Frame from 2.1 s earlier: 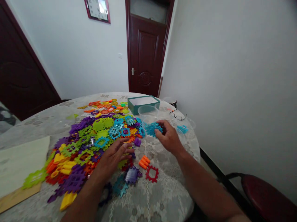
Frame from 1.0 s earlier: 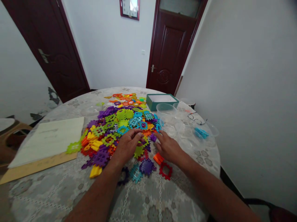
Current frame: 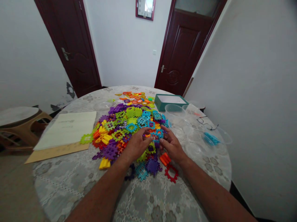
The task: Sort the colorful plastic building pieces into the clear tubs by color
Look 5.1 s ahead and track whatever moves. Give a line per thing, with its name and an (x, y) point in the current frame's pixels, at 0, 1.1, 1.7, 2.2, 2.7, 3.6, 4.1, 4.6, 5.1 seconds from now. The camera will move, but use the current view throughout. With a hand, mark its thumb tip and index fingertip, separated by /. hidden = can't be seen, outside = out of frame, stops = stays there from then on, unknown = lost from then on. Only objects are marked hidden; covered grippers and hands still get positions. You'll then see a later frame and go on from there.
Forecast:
bunch of blue gear rings: (158, 134) (153, 137) (152, 135) (156, 142) (155, 139) (210, 122) (211, 129) (211, 136) (211, 136)
orange triple-tube piece: (165, 159) (165, 159) (165, 159) (165, 159) (165, 159) (165, 159) (165, 159) (162, 151) (162, 142)
solid purple square gear: (153, 166) (153, 166) (153, 166) (153, 166) (153, 166) (155, 159) (155, 155) hidden hidden
red square gear frame: (172, 173) (172, 173) (172, 173) (172, 173) (172, 173) (172, 173) (172, 173) (168, 157) (166, 154)
left hand: (154, 137)/(153, 130) (152, 135)/(150, 137) (155, 134)/(152, 136) (161, 140)/(156, 141) (154, 138)/(154, 133) (157, 162)/(163, 144) (154, 161)/(161, 148) (150, 145)/(155, 140) (148, 142)/(151, 139)
right hand: (160, 140)/(160, 127) (158, 143)/(154, 142) (157, 142)/(157, 132) (159, 144)/(158, 139) (159, 139)/(157, 137) (211, 125)/(211, 119) (203, 138)/(200, 131) (167, 162)/(162, 149) (160, 145)/(159, 137)

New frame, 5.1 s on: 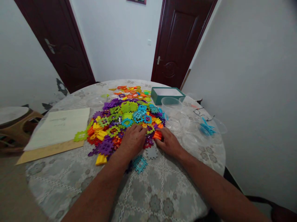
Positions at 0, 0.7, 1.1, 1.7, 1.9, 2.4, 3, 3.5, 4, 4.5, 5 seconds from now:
orange triple-tube piece: (158, 135) (161, 131) (158, 130) (162, 134) (162, 134) (160, 138) (174, 119) (175, 104) (170, 112) stops
purple triple-tube piece: (156, 133) (156, 133) (156, 133) (156, 133) (156, 133) (156, 133) (156, 133) (156, 133) (156, 133) (158, 126) (152, 126)
solid purple square gear: hidden hidden hidden hidden hidden hidden hidden (142, 138) (144, 137) (144, 132) (142, 129)
red square gear frame: (161, 147) (155, 143) stops
left hand: (144, 136)/(147, 133) (145, 143)/(146, 138) (145, 140)/(148, 134) (146, 141)/(147, 137) (146, 141)/(148, 137) (146, 142)/(148, 137) (146, 144)/(148, 136) (140, 144)/(141, 133) (141, 142)/(142, 133) (143, 139)/(146, 126) (144, 132)/(146, 128)
right hand: (157, 138)/(155, 130) (162, 134)/(160, 134) (159, 134)/(157, 133) (166, 133)/(163, 135) (164, 135)/(162, 136) (161, 140)/(161, 138) (174, 122)/(170, 116) (177, 104)/(174, 101) (158, 131)/(154, 129) (159, 130)/(156, 126) (152, 130)/(151, 124)

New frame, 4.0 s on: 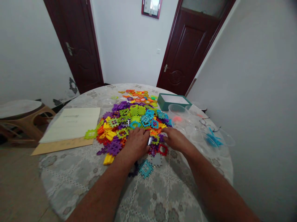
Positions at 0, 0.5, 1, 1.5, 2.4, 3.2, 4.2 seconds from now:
purple triple-tube piece: (161, 138) (166, 132) (159, 130) (162, 131) (196, 115) (175, 101) (175, 101)
solid purple square gear: (151, 141) (152, 136) (150, 133) (148, 129) (150, 130) (151, 130) (172, 98)
left hand: (148, 146)/(150, 136) (150, 143)/(154, 130) (153, 135)/(155, 132) (149, 130)/(150, 128) (149, 132)/(150, 125) (149, 131)/(149, 125) (149, 132)/(152, 130)
right hand: (164, 137)/(161, 134) (166, 136)/(164, 131) (160, 135)/(159, 129) (164, 134)/(163, 129) (196, 117)/(194, 116) (180, 97)/(181, 93) (174, 97)/(173, 95)

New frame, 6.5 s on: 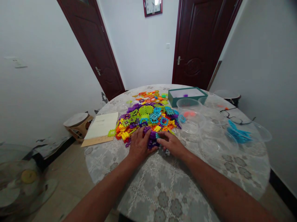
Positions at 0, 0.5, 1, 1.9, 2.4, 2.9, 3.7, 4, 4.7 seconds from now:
blue square gear frame: (158, 138) (161, 134) (162, 130) (163, 127) (161, 127) (165, 123) (171, 124) (169, 124) (212, 111)
purple triple-tube piece: hidden (154, 132) (153, 128) (152, 125) (150, 125) (150, 117) (156, 123) stops
left hand: (156, 146)/(151, 131) (156, 135)/(153, 123) (154, 136)/(156, 129) (150, 128)/(151, 126) (148, 125)/(149, 124) (151, 118)/(150, 119) (154, 123)/(154, 124) (155, 123)/(155, 125) (157, 123)/(156, 125)
right hand: (157, 140)/(156, 135) (161, 133)/(160, 129) (163, 130)/(162, 127) (165, 128)/(167, 128) (163, 129)/(166, 128) (168, 125)/(168, 125) (175, 122)/(175, 120) (173, 122)/(173, 120) (216, 111)/(218, 107)

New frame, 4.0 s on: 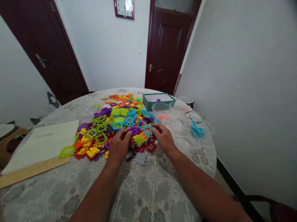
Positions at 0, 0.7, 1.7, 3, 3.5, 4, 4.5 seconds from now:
blue square gear frame: (148, 131) (182, 115) hidden (195, 128) stops
purple triple-tube piece: (133, 131) (134, 131) (136, 133) (158, 126) (156, 101) hidden hidden
left hand: (133, 131)/(132, 133) (135, 131)/(133, 134) (138, 134)/(136, 135) (136, 141)/(136, 138) (136, 146)/(138, 136) (135, 143)/(134, 134) (132, 140)/(133, 131)
right hand: (152, 128)/(151, 126) (186, 115)/(186, 112) (194, 119)/(189, 114) (161, 126)/(157, 125) (161, 98)/(158, 95) (153, 141)/(150, 136) (152, 144)/(149, 140)

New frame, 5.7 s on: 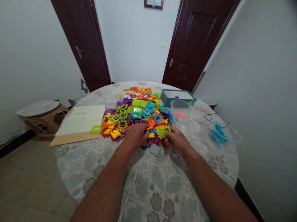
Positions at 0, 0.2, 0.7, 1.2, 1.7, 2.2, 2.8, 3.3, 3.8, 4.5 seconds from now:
lime green gear pieces: (162, 131) (160, 131) (190, 109) (196, 115) stops
small yellow building piece: hidden hidden hidden hidden (151, 131) (150, 131) (156, 128) (155, 132) (156, 135) (156, 136)
left hand: (148, 133)/(150, 128) (153, 137)/(153, 132) (149, 137)/(154, 133) (150, 136)/(152, 134) (151, 133)/(152, 127) (152, 134)/(151, 131) (156, 129)/(157, 126) (157, 136)/(157, 127) (126, 145)/(131, 136) (129, 144)/(128, 140)
right hand: (163, 134)/(164, 131) (161, 135)/(161, 132) (196, 111)/(192, 109) (204, 105)/(202, 103) (163, 132)/(158, 128) (161, 135)/(161, 131) (157, 131)/(158, 130) (156, 130)/(157, 134) stops

